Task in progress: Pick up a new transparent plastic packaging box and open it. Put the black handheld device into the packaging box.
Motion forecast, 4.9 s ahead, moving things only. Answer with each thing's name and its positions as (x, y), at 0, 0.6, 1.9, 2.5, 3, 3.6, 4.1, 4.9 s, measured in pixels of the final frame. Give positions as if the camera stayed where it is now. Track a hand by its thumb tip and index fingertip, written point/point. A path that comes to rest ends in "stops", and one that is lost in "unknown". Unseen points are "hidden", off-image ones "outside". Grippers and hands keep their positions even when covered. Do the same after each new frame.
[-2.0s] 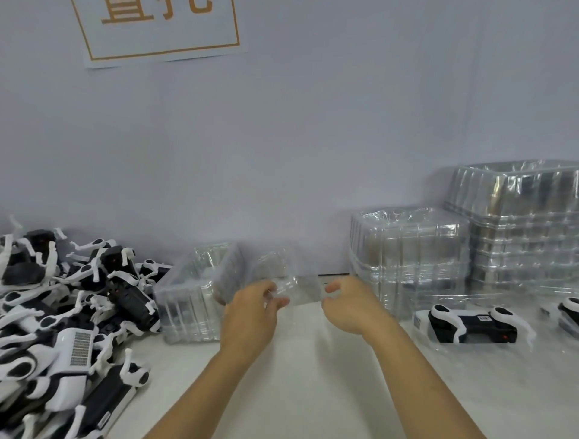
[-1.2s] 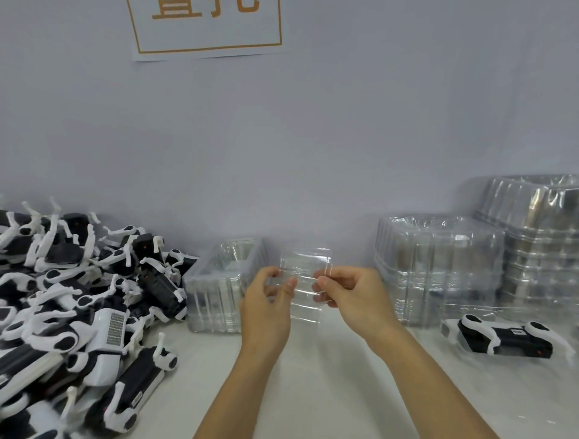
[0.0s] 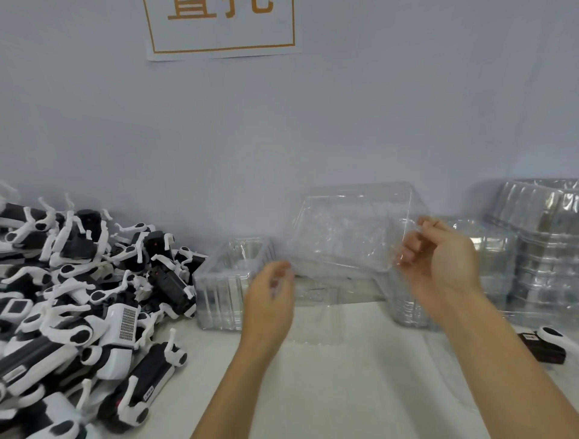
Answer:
large clear plastic packaging tray: (357, 229) (303, 260) (310, 380) stops
black and white robot dog toy: (118, 339) (118, 339) hidden hidden (200, 242) (291, 233) (316, 231) (330, 251)
left hand: (289, 272)/(294, 265) (258, 241)/(241, 231) (154, 315)/(136, 310) (148, 315)/(140, 295) (183, 228)/(163, 214) (283, 237)/(259, 213) (325, 255)/(309, 247) (280, 220)/(278, 200)
right hand: (413, 229)/(419, 224) (370, 237)/(358, 237) (339, 318)/(352, 323) (334, 299)/(340, 309) (322, 278)/(325, 269) (325, 234)/(305, 237) (315, 225)/(302, 230) (317, 258)/(319, 252)

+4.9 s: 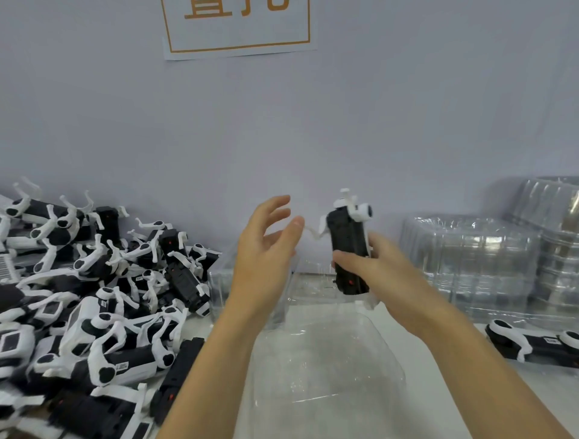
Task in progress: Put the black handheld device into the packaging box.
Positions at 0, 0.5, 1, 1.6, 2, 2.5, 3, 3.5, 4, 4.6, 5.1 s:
black and white robot dog toy: (348, 249) (330, 268) (333, 288) (309, 317) (311, 334) (305, 331) (309, 328) (309, 333) (310, 338) (311, 342) (304, 344)
left hand: (297, 217)/(295, 198) (298, 264)/(311, 236) (286, 249)/(288, 239) (282, 332)/(303, 324) (285, 322)/(295, 320) (273, 304)/(279, 323) (275, 305)/(284, 316) (277, 312)/(283, 313) (276, 325)/(282, 311) (269, 338)/(280, 314) (273, 340)/(281, 314)
right hand: (334, 256)/(336, 250) (326, 292)/(324, 276) (331, 307)/(331, 287) (323, 327)/(308, 317) (322, 344)/(303, 326) (311, 349)/(299, 324) (317, 341)/(306, 330) (316, 345)/(290, 316) (315, 350)/(293, 320) (316, 349)/(298, 317) (271, 352)/(274, 335)

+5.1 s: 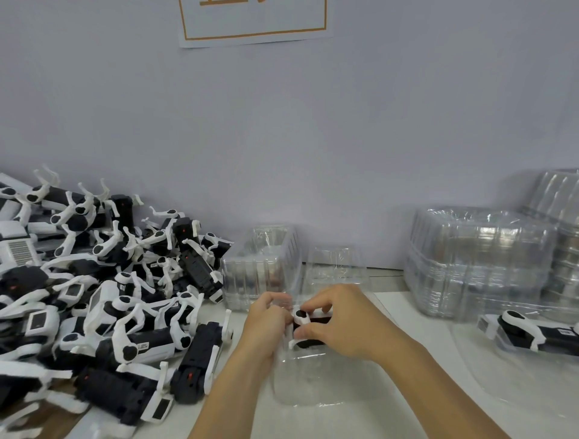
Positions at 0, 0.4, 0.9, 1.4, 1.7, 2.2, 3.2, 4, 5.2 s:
black and white robot dog toy: (318, 329) (318, 330) (320, 328) (331, 328) (331, 327) (331, 328) (324, 329) (331, 327) (338, 328)
left hand: (285, 326)/(293, 301) (285, 326)/(293, 301) (303, 303)/(296, 299) (299, 305)/(293, 294) (303, 308)/(299, 296) (304, 307)/(298, 296) (286, 300)/(296, 298) (290, 300)/(299, 294) (364, 360)/(348, 312)
right hand: (287, 335)/(289, 320) (293, 339)/(292, 321) (290, 337)/(290, 312) (359, 322)/(373, 321) (356, 315)/(369, 317) (358, 321)/(370, 321) (308, 312)/(299, 321) (350, 313)/(346, 309) (354, 269)/(346, 275)

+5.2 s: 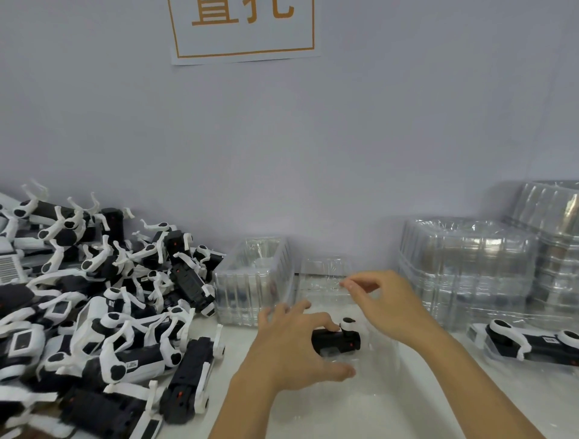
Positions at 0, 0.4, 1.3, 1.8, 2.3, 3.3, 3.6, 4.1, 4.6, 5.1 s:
large clear plastic packaging tray: (333, 367) (326, 322) (254, 267) (260, 269) (285, 271) (296, 264) (307, 266) (340, 263) (345, 274) (301, 371)
black and white robot dog toy: (329, 341) (321, 314) (262, 266) (268, 265) (295, 273) (293, 265) (299, 266) (268, 267) (246, 250) (260, 245)
left hand: (355, 373)/(339, 324) (331, 316)/(329, 296) (220, 260)/(266, 257) (227, 262)/(268, 262) (254, 265)/(286, 266) (282, 257)/(290, 247) (293, 259)/(294, 256) (266, 267)/(269, 264) (238, 250)/(272, 244) (260, 241)/(255, 236)
right hand: (344, 281)/(337, 287) (385, 231)/(365, 230) (279, 297)/(276, 282) (283, 302)/(283, 292) (308, 255)/(308, 242) (307, 252)/(305, 229) (314, 255)/(320, 228) (352, 246)/(365, 244) (379, 245)/(372, 248) (359, 300)/(362, 299)

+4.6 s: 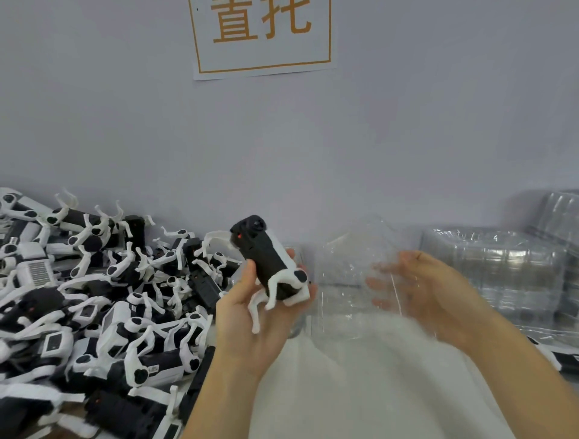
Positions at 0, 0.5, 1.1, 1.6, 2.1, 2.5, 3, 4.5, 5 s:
large clear plastic packaging tray: (364, 285) (320, 382) stops
black and white robot dog toy: (267, 260) (282, 255) (340, 273) (335, 274) (380, 266) (325, 280) (266, 270) (408, 300) (408, 300)
left hand: (257, 259)/(290, 254) (278, 251)/(272, 245) (337, 273)/(310, 234) (325, 277)/(311, 250) (302, 316)/(288, 301) (302, 261)/(306, 259) (238, 274)/(256, 285) (309, 263)/(317, 262) (222, 336)/(216, 328)
right hand: (397, 256)/(390, 258) (376, 311)/(379, 310) (352, 297)/(346, 256) (341, 298)/(333, 264) (383, 262)/(378, 270) (334, 282)/(325, 268) (367, 257)/(350, 257) (367, 277)/(351, 272) (323, 357)/(308, 316)

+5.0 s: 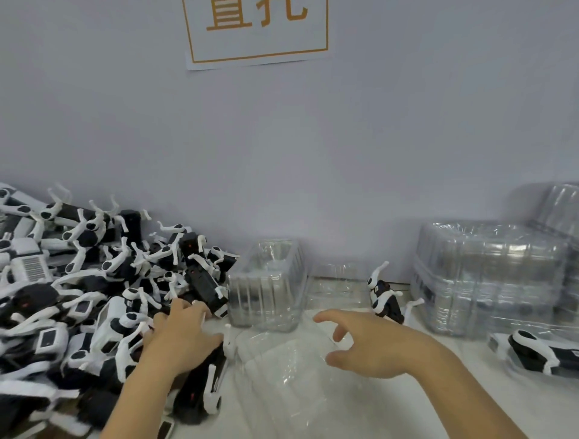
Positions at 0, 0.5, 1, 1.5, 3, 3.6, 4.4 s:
large clear plastic packaging tray: (303, 382) (303, 382) (303, 382) (303, 382) (328, 380) (346, 378) (346, 368)
black and white robot dog toy: (201, 382) (216, 356) (342, 235) (384, 261) (388, 259) (344, 311) (342, 339)
left hand: (218, 331)/(212, 324) (201, 294)/(211, 303) (254, 211)/(264, 210) (282, 294)/(286, 302) (296, 345)/(301, 309) (306, 323)/(308, 311) (312, 321)/(307, 312)
right hand: (319, 353)/(304, 311) (339, 343)/(317, 312) (313, 275)/(308, 250) (353, 261)/(365, 247) (364, 265)/(373, 270) (333, 318)/(331, 314) (337, 346)/(327, 328)

